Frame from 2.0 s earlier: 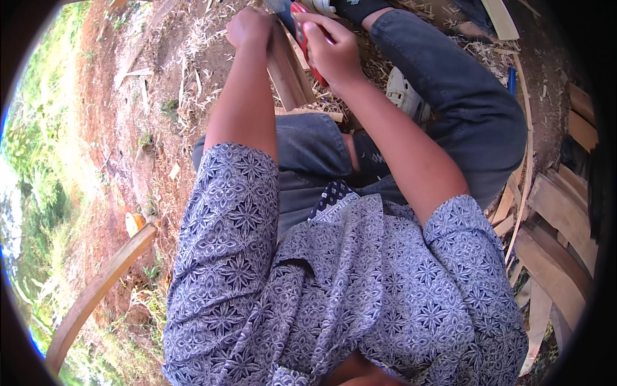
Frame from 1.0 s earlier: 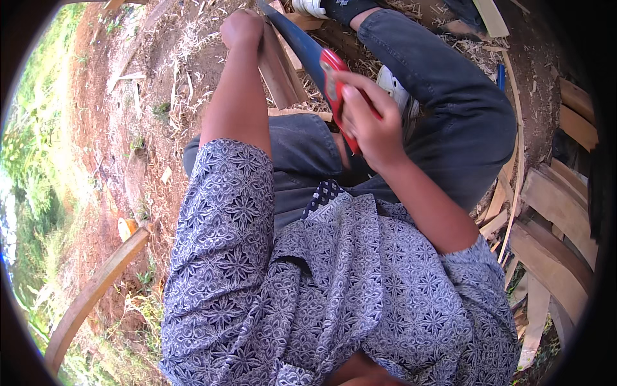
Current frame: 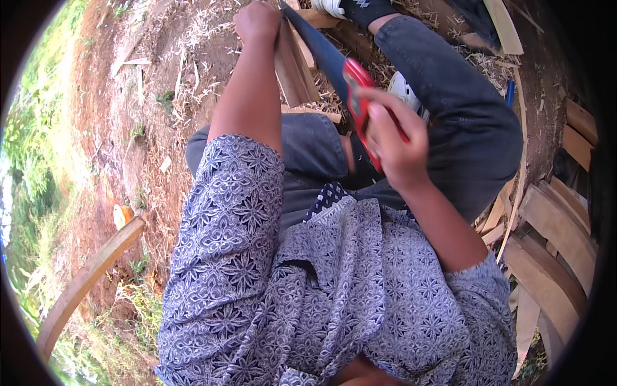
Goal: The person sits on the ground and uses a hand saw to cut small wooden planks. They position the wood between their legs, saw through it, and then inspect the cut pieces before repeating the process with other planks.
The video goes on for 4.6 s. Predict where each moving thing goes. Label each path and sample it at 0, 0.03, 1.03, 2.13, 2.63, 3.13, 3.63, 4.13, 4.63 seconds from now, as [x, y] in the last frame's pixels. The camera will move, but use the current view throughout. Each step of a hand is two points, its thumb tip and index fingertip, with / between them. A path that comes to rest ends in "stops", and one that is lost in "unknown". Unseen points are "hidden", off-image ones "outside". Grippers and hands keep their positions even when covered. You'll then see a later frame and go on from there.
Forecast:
hand saw with red handle and blue blade: [345, 79] [337, 67] [298, 11] [362, 87] [363, 82] [360, 88] [367, 84] [377, 88] [369, 71]
right hand: [374, 105]/[358, 95] [366, 96]/[351, 86] [307, 0]/outside [397, 125]/[380, 116] [397, 122]/[383, 109] [393, 129]/[382, 110] [386, 133]/[388, 105] [421, 114]/[410, 97] [404, 113]/[392, 95]

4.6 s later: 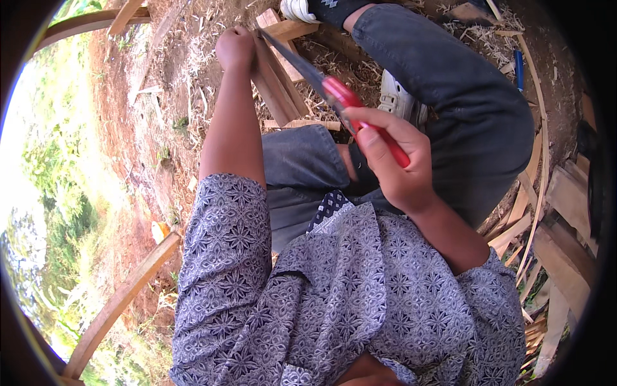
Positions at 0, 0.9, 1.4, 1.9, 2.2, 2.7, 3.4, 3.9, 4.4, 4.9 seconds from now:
hand saw with red handle and blue blade: [326, 89] [341, 23] [295, 48] [297, 50] [316, 78] [266, 26] [279, 36] [338, 87] [277, 35] [262, 24]
left hand: [239, 26]/[239, 35] [241, 26]/[242, 34] [234, 30]/[235, 41] [234, 30]/[235, 41] [238, 29]/[239, 38] [249, 26]/[248, 34] stops
right hand: [372, 124]/[356, 106] [386, 55]/[369, 45] [317, 81]/[305, 78] [319, 82]/[306, 79] [347, 113]/[330, 111] [282, 31]/[274, 30] [301, 31]/[291, 35] [383, 107]/[369, 107] [297, 42]/[288, 44] [277, 24]/[270, 25]

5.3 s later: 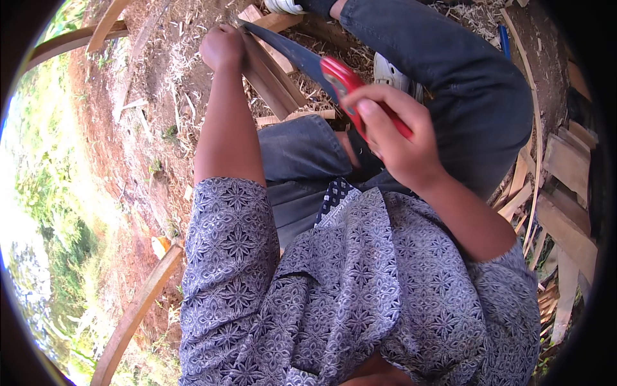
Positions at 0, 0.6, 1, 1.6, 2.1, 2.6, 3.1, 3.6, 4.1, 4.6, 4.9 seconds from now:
hand saw with red handle and blue blade: [323, 72] [256, 30] [257, 29] [262, 35] [263, 16] [311, 74] [292, 55] [262, 17] [297, 55] [322, 72] [271, 30]
right hand: [359, 99]/[345, 100] [284, 45]/[275, 45] [279, 45]/[268, 45] [282, 55]/[273, 32] [248, 15]/outside [344, 101]/[333, 65] [321, 81]/[312, 45] [251, 15]/outside [321, 73]/[313, 46] [358, 104]/[350, 72] [265, 28]/[258, 7]

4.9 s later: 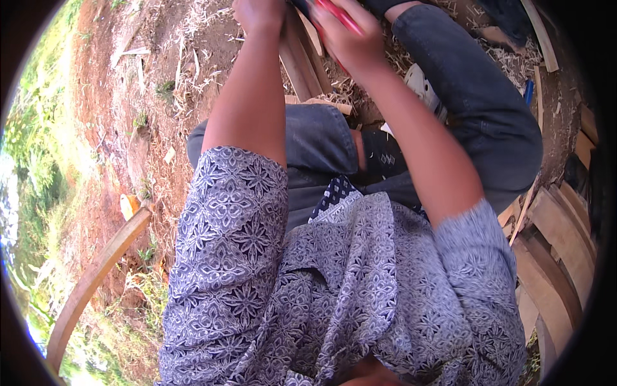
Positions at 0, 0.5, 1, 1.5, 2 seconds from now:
hand saw with red handle and blue blade: [318, 8] [370, 76] [309, 3] [315, 9] [306, 1]
left hand: outside outside outside outside [265, 0]/[252, 16]
right hand: [314, 5]/outside [397, 116]/[393, 83] [315, 9]/outside [325, 19]/outside [311, 42]/[324, 10]

